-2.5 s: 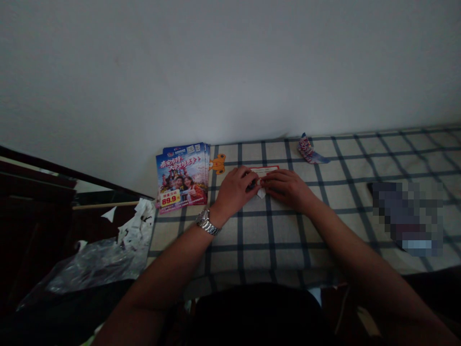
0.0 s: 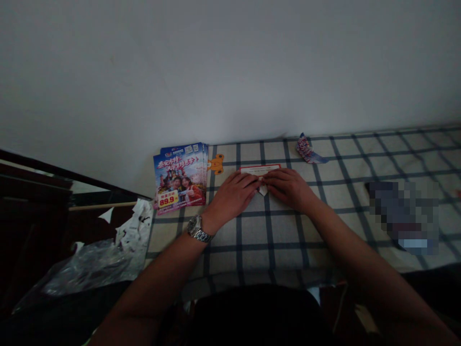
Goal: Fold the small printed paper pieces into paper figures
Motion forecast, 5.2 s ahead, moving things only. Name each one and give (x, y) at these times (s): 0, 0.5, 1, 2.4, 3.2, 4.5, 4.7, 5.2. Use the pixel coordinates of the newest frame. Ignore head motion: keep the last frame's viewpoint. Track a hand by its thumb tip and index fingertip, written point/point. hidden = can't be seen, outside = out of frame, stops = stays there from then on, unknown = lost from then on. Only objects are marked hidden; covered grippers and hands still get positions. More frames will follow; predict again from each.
left hand: (255, 192)/(264, 184) (257, 194)/(264, 185) (259, 195)/(266, 182) (257, 197)/(262, 190) (259, 191)/(259, 186) (258, 185)/(256, 183) (255, 183)/(256, 180) (246, 176)/(250, 174)

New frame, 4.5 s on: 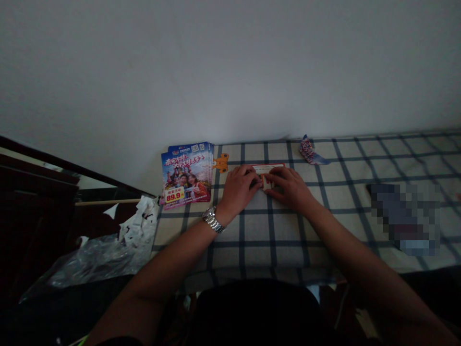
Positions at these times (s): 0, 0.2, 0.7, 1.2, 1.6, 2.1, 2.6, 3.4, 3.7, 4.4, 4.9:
left hand: (261, 184)/(259, 182) (258, 183)/(259, 179) (249, 175)/(253, 173) (246, 172)/(254, 174) (243, 173)/(254, 173) (248, 177)/(256, 175) (256, 192)/(269, 187) (258, 198)/(271, 194) stops
right hand: (267, 190)/(264, 177) (267, 190)/(264, 177) (268, 190)/(264, 177) (267, 190)/(264, 177) (267, 190)/(264, 177) (268, 190)/(263, 177) (269, 190)/(268, 180) (274, 186)/(274, 186) (280, 175)/(281, 174) (284, 167)/(286, 170) (285, 167)/(285, 170)

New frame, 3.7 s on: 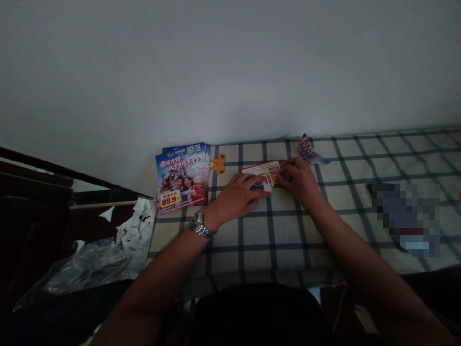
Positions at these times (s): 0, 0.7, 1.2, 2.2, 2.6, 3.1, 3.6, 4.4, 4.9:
left hand: (257, 199)/(271, 195) (258, 199)/(271, 195) (259, 199)/(272, 194) (259, 196)/(269, 184) (260, 196)/(271, 186) (259, 195)/(270, 186) (256, 195)/(269, 184) (256, 195)/(269, 185) (260, 194)/(267, 179)
right hand: (279, 175)/(280, 175) (283, 167)/(285, 170) (284, 168)/(284, 170) (277, 172)/(277, 174) (277, 173)/(276, 174) (272, 179)/(273, 179) (270, 189)/(271, 181) (268, 198)/(270, 181) (271, 188)/(269, 179)

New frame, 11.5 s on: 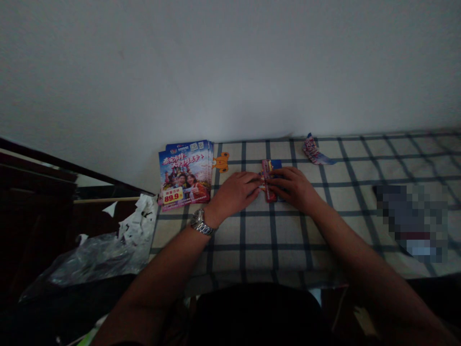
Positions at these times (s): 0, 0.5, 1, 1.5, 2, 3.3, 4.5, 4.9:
right hand: (272, 189)/(266, 184) (271, 189)/(265, 183) (273, 188)/(266, 181) (272, 189)/(267, 182) (275, 187)/(270, 183) (277, 185)/(271, 185) (275, 178)/(273, 177) (276, 177)/(274, 178)

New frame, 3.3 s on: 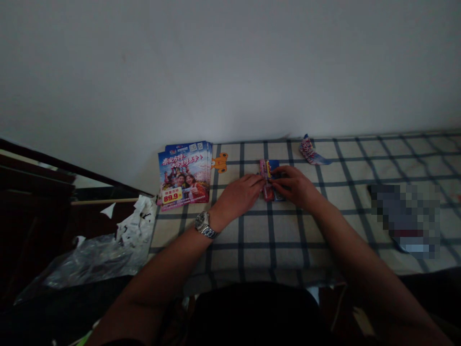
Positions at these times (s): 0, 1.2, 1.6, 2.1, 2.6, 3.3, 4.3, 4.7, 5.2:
right hand: (275, 185)/(269, 185) (273, 178)/(271, 177) (273, 178)/(271, 178) (272, 168)/(271, 172) (271, 160)/(270, 164) (275, 168)/(275, 168) (275, 180)/(274, 179) (274, 189)/(275, 189) (276, 200)/(275, 192)

